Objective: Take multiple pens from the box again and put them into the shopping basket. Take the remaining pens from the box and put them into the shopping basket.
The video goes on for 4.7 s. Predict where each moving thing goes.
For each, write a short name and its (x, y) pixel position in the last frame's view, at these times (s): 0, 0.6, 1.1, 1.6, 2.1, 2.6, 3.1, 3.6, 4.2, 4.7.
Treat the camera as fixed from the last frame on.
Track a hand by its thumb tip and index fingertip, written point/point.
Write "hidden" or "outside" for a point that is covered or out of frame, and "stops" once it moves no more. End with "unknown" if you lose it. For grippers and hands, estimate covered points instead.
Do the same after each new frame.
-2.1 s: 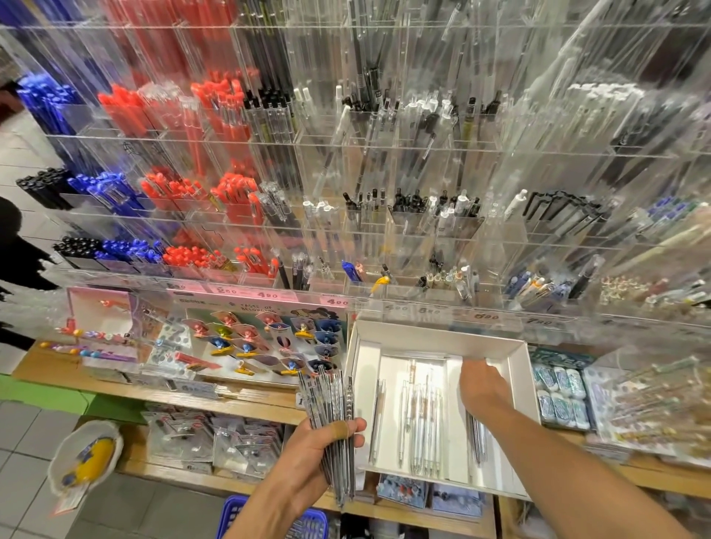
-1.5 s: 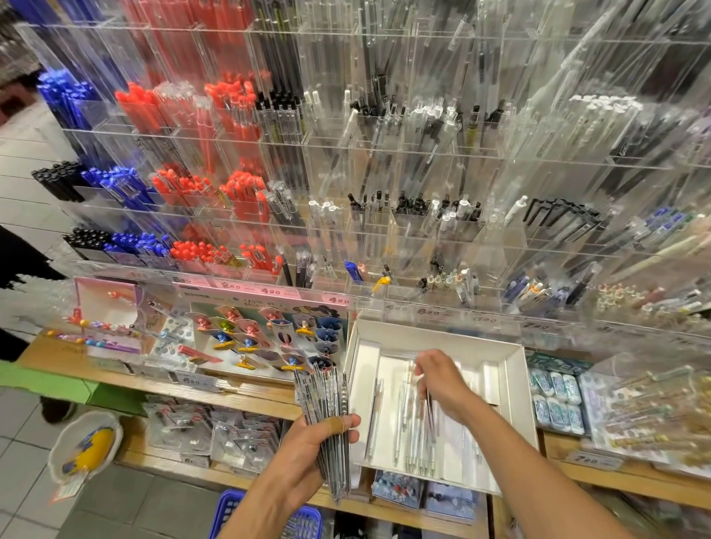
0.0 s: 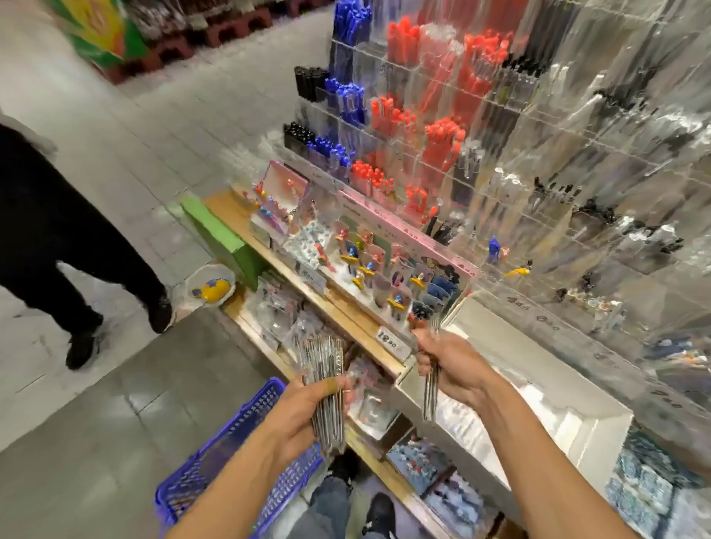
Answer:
large bunch of dark pens: (324, 389) outside (228, 490) (274, 446) (274, 443) (275, 441) (278, 444) (278, 444) hidden hidden
small bunch of dark pens: (431, 369) (255, 458) (275, 449) (291, 428) (289, 426) (288, 426) (294, 432) (294, 432) hidden hidden
left hand: (348, 387)/(350, 388) (207, 517)/(208, 518) (238, 472)/(235, 478) (278, 443)/(268, 451) (281, 441)/(272, 441) (269, 450)/(257, 447) (252, 465)/(255, 458) (212, 438)/(217, 432) (258, 358)/(270, 359) (437, 362)/(455, 367)
right hand: (413, 334)/(413, 339) (234, 460)/(230, 454) (266, 450)/(260, 444) (289, 431)/(290, 423) (293, 435)/(293, 420) (289, 440)/(293, 420) (283, 433)/(287, 430) (261, 399)/(256, 409) (365, 346)/(345, 352) (526, 430)/(512, 424)

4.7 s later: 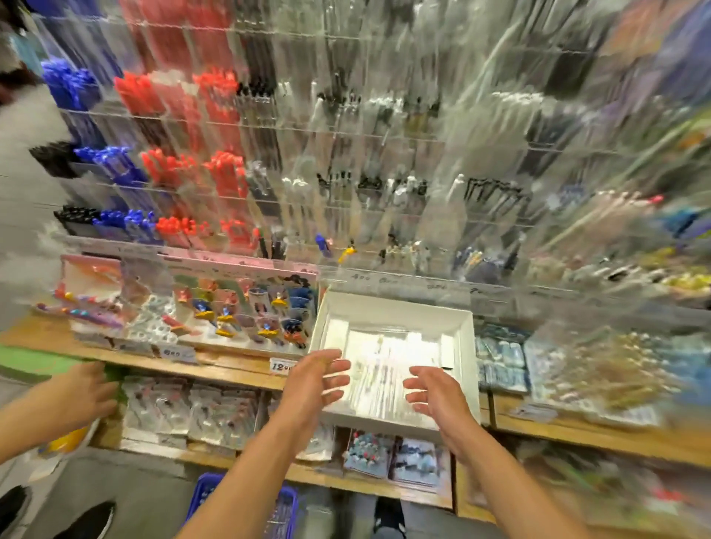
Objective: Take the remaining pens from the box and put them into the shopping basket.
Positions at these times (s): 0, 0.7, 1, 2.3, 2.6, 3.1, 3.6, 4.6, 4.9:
bunch of white pens: (378, 380) (378, 380) (378, 380) (337, 372) (337, 368) (339, 365) (335, 364) (328, 380) (327, 378)
left hand: (325, 359)/(343, 355) (351, 350)/(362, 350) (349, 352)/(358, 352) (343, 342)/(350, 349) (346, 336)/(349, 344) (343, 327)/(348, 339) (352, 333)/(347, 342) (344, 346)/(343, 350) (344, 344)/(342, 350)
right hand: (418, 371)/(408, 373) (399, 393)/(393, 392) (395, 393)/(390, 392) (379, 384)/(379, 386) (372, 350)/(378, 355) (382, 351)/(384, 366) (389, 391)/(384, 393) (408, 334)/(397, 326) (406, 346)/(400, 343)

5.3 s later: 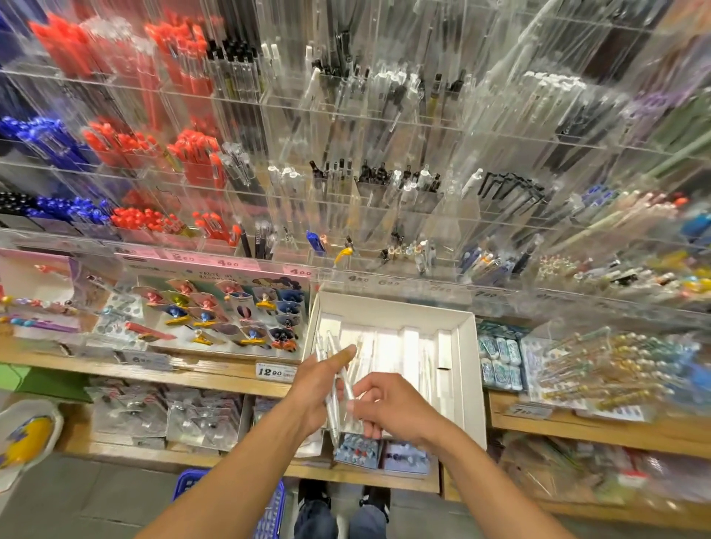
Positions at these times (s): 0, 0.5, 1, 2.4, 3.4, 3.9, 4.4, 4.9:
bunch of white pens: (332, 387) (335, 387) (335, 385) (338, 383) (331, 386) (327, 385) (325, 388) (306, 393)
left hand: (357, 346)/(345, 355) (355, 360)/(355, 364) (353, 360)/(352, 363) (358, 357)/(359, 358) (352, 367)/(350, 365) (347, 363)/(347, 361) (353, 367)/(345, 366) (326, 373)/(324, 368)
right hand: (343, 407)/(348, 397) (441, 371)/(429, 368) (431, 359)/(427, 359) (432, 392)/(422, 390) (388, 374)/(386, 371) (378, 384)/(383, 376) (329, 386)/(340, 380) (371, 363)/(383, 358)

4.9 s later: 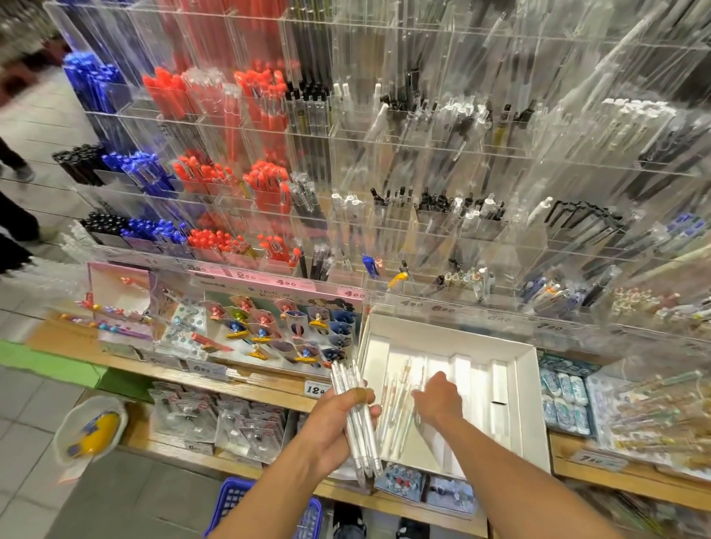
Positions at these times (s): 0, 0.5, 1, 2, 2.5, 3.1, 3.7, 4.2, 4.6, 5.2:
bunch of white pens: (355, 418) (356, 425) (363, 428) (347, 428) (350, 421) (341, 423) (358, 416) (337, 422) (353, 412) (344, 412)
left hand: (376, 400)/(374, 394) (374, 403)/(373, 399) (383, 394)/(385, 401) (368, 400)/(367, 397) (376, 400)/(369, 390) (361, 400)/(363, 398) (389, 393)/(373, 391) (360, 401)/(361, 399) (374, 381)/(373, 384) (367, 387)/(365, 383)
right hand: (418, 390)/(430, 386) (419, 398)/(428, 412) (389, 399)/(397, 398) (405, 394)/(410, 384) (371, 404)/(377, 407) (406, 397)/(410, 400) (362, 416)/(374, 413) (398, 383)/(409, 382) (381, 394)/(381, 382) (398, 399)/(404, 399)

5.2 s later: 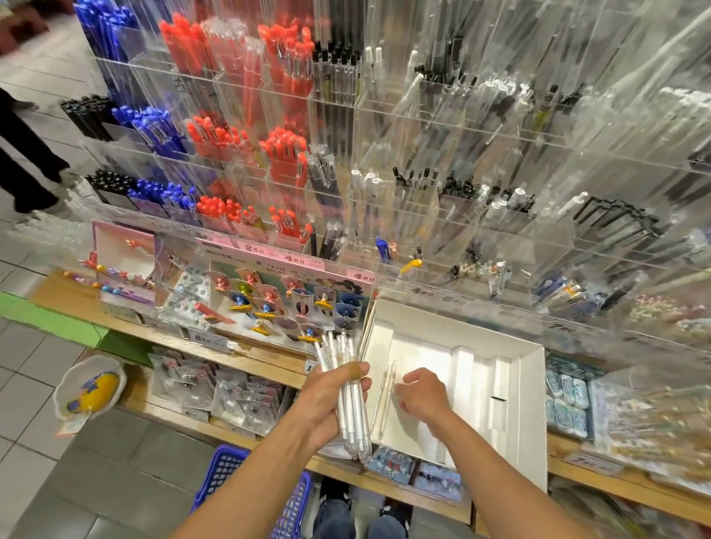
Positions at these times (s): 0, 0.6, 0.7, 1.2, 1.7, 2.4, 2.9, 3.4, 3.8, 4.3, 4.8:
bunch of white pens: (345, 395) (340, 396) (349, 400) (336, 401) (298, 419) (293, 455) outside outside outside outside outside
single white pen: (381, 402) (381, 402) (381, 402) (381, 402) (388, 399) (401, 392) (239, 529) outside outside outside outside
left hand: (371, 373)/(368, 368) (362, 367)/(362, 364) (369, 363)/(375, 370) (368, 394)/(358, 383) (321, 404)/(322, 399) (314, 427)/(309, 417) outside outside outside outside outside
right hand: (399, 386)/(405, 387) (391, 382)/(389, 375) (366, 390)/(365, 379) (362, 390)/(374, 395) (390, 389)/(393, 389) (383, 361)/(371, 366) (215, 523)/(211, 527) outside outside outside outside

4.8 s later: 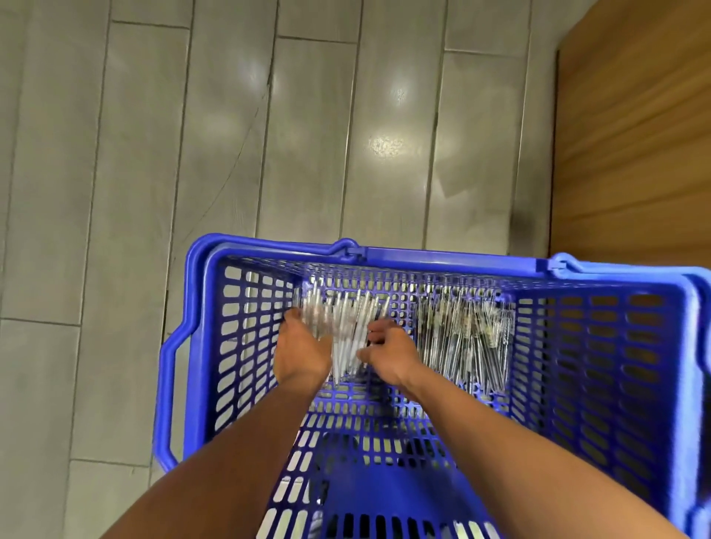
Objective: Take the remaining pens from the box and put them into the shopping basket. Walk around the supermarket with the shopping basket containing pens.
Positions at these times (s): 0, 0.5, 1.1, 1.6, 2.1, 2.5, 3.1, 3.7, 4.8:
blue plastic shopping basket: (435, 402) (435, 402) (427, 414) (400, 406) outside hidden hidden hidden hidden
bunch of white pens: (321, 328) (322, 361) stops
left hand: (332, 327)/(300, 309) (295, 386)/(300, 376) (221, 396)/(180, 389) (184, 390)/(155, 400) outside unknown
right hand: (358, 352)/(366, 328) (480, 409)/(481, 387) (660, 449)/outside (599, 400)/(641, 412) outside unknown

